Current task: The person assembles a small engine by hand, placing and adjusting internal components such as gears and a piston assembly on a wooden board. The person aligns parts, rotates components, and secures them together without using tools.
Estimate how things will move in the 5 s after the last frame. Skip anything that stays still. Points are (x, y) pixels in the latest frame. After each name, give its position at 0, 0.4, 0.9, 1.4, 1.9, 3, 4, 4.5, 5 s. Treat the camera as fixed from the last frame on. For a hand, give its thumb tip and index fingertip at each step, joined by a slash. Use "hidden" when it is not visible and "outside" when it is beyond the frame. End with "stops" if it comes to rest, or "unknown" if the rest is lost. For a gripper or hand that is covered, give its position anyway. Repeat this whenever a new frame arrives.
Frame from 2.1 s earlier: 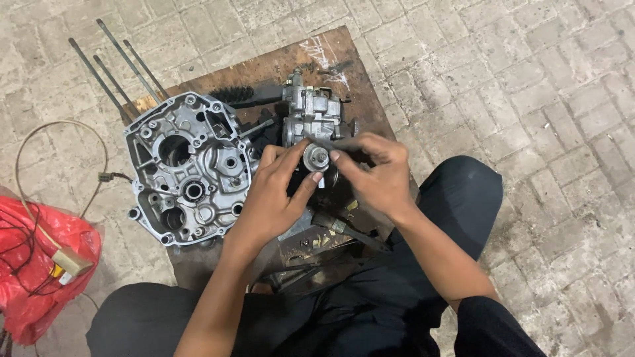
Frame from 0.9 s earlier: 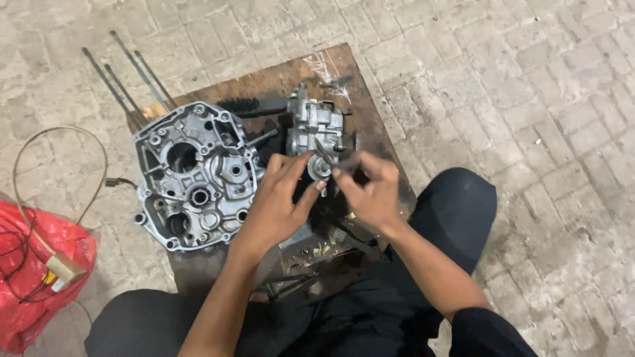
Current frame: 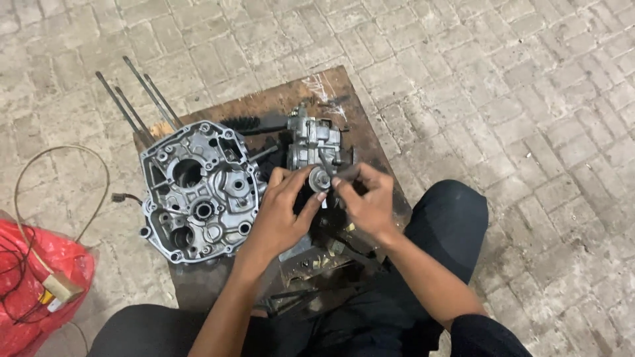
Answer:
left hand: (319, 195)/(317, 168) (320, 196)/(317, 169) (319, 196)/(317, 169) (319, 195)/(318, 169) (321, 197)/(317, 169) (328, 194)/(325, 166) (331, 192)/(331, 164) stops
right hand: (335, 176)/(337, 181) (335, 183)/(335, 187) (335, 186)/(330, 191) (332, 184)/(329, 192) (334, 177)/(333, 186) (333, 170)/(327, 173) (343, 165)/(335, 165) (341, 171)/(332, 171) (341, 171)/(333, 169)

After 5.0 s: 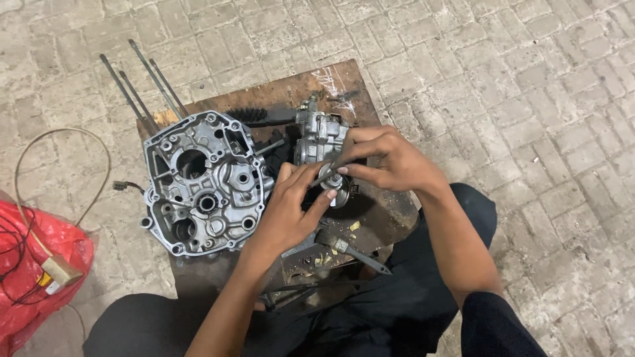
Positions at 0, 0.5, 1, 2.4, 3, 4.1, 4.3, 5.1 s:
dark gray sandpaper strip: (332, 168) (336, 169) (329, 170) (337, 170) (346, 175) (340, 191) (338, 194) (336, 198)
left hand: (331, 190)/(332, 163) (316, 174)/(319, 177) (299, 174)/(297, 187) (312, 173)/(306, 205) (313, 168)/(309, 201) (317, 174)/(308, 208) (321, 185)/(308, 214) (329, 206)/(328, 216)
right hand: (342, 170)/(335, 168) (344, 175)/(337, 171) (338, 172)/(336, 173) (350, 169)/(349, 174) (364, 178)/(343, 171) (356, 195)/(339, 187) (348, 197)/(346, 204) (345, 196)/(347, 210)

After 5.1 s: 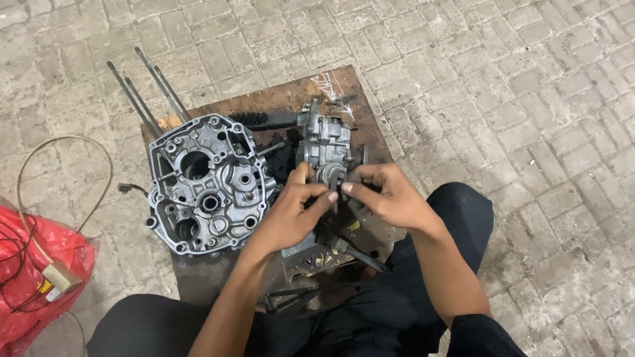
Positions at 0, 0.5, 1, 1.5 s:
silver carburetor: (326, 151) (349, 147) (357, 141) (351, 151)
dark gray sandpaper strip: (339, 191) (357, 178) (384, 166) (384, 125)
left hand: (333, 199)/(332, 210) (335, 203)/(326, 214) (364, 154)/(364, 132) (342, 171)/(338, 153)
right hand: (349, 188)/(351, 202) (372, 181)/(374, 188) (404, 172)/(402, 182) (396, 143)/(387, 145)

